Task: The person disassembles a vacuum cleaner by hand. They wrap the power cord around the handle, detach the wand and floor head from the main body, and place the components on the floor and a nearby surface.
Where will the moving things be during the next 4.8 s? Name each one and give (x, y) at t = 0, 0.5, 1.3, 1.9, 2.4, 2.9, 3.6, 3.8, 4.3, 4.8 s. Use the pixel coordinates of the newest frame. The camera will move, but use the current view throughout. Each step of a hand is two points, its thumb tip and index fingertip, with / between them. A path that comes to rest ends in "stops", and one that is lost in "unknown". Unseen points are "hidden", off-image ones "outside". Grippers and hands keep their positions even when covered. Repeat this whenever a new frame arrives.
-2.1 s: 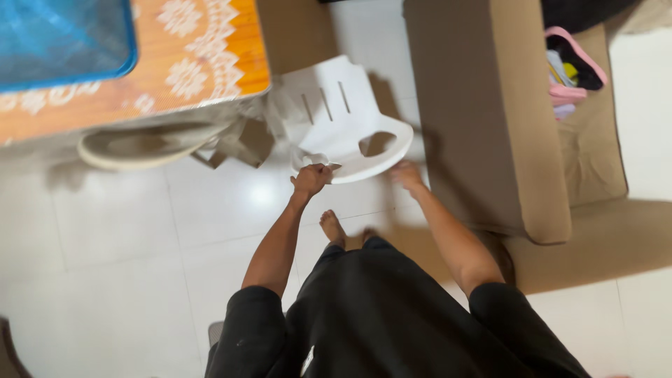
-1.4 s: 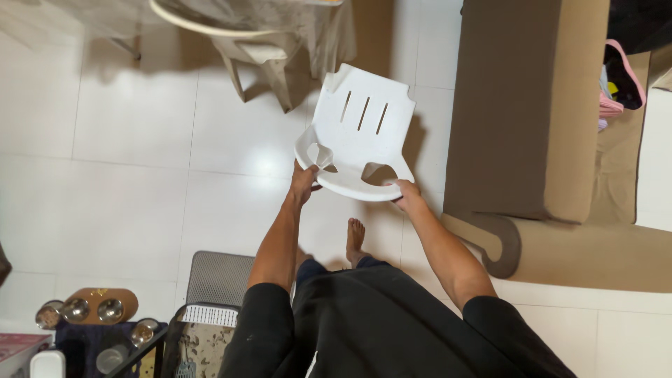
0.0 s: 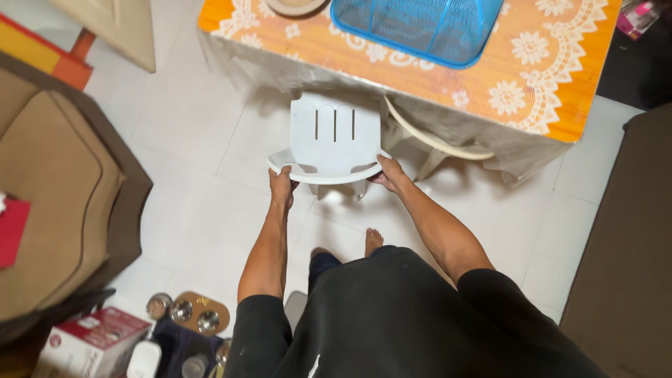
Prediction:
white plastic chair: (332, 145) (329, 99) (302, 93) (316, 79) (301, 88) stops
beige plastic chair: (433, 142) (433, 142) (435, 150) (461, 136) (461, 136) (461, 136) (461, 136) hidden hidden hidden
cream paneled door: (110, 23) (110, 23) (110, 23) (110, 23) (110, 23) (110, 23) (110, 23) (110, 23) (110, 23) outside
left hand: (289, 169)/(282, 163) (296, 80)/(290, 85) (275, 81)/(269, 73) (297, 72)/(307, 80) (277, 89)/(280, 84) (191, 121)/(200, 116) (31, 80)/(41, 77) (0, 43)/(7, 38) outside outside
right hand: (379, 158)/(373, 163) (368, 110)/(371, 110) (400, 117)/(395, 116) (346, 92)/(351, 93) (298, 112)/(304, 108) (215, 130)/(220, 122) (62, 67)/(73, 55) (52, 39)/(63, 28) outside outside

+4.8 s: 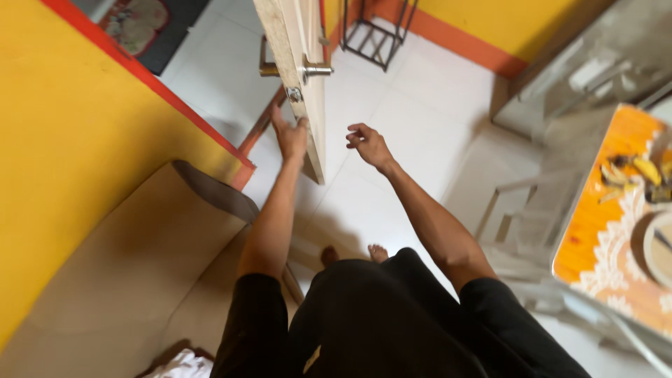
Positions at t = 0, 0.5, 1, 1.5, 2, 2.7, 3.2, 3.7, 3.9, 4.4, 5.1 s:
cream paneled door: (299, 73) (352, 76) (403, 16) outside outside outside stops
left hand: (308, 120)/(283, 105) (345, 135)/(352, 105) (436, 57)/(454, 25) (474, 43)/(493, 22) outside outside (504, 122)/(512, 127) (453, 201)/(460, 213) (430, 218)/(434, 232) (436, 267)/(443, 285) (481, 361)/(476, 370)
right hand: (352, 134)/(350, 128) (355, 122)/(377, 97) (435, 84)/(452, 75) (505, 22)/outside outside (489, 41)/(517, 28) (492, 132)/(496, 141) (450, 209)/(456, 212) (424, 227)/(431, 233) (427, 274)/(436, 285) (473, 363)/(472, 364)

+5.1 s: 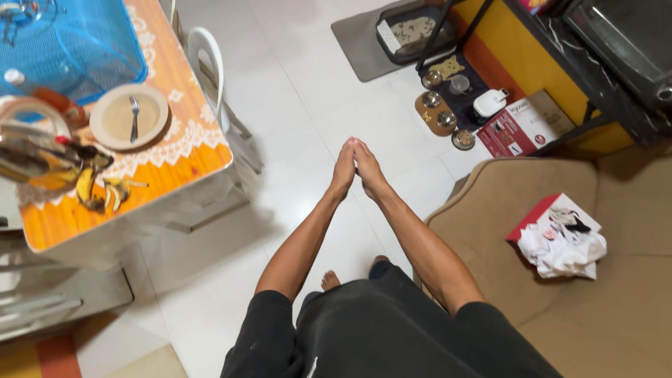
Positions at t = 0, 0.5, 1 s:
left hand: (349, 139)/(352, 134) (362, 74)/(363, 73) (374, 19)/(370, 26)
right hand: (358, 143)/(353, 139) (373, 69)/(365, 69) (387, 13)/(382, 20)

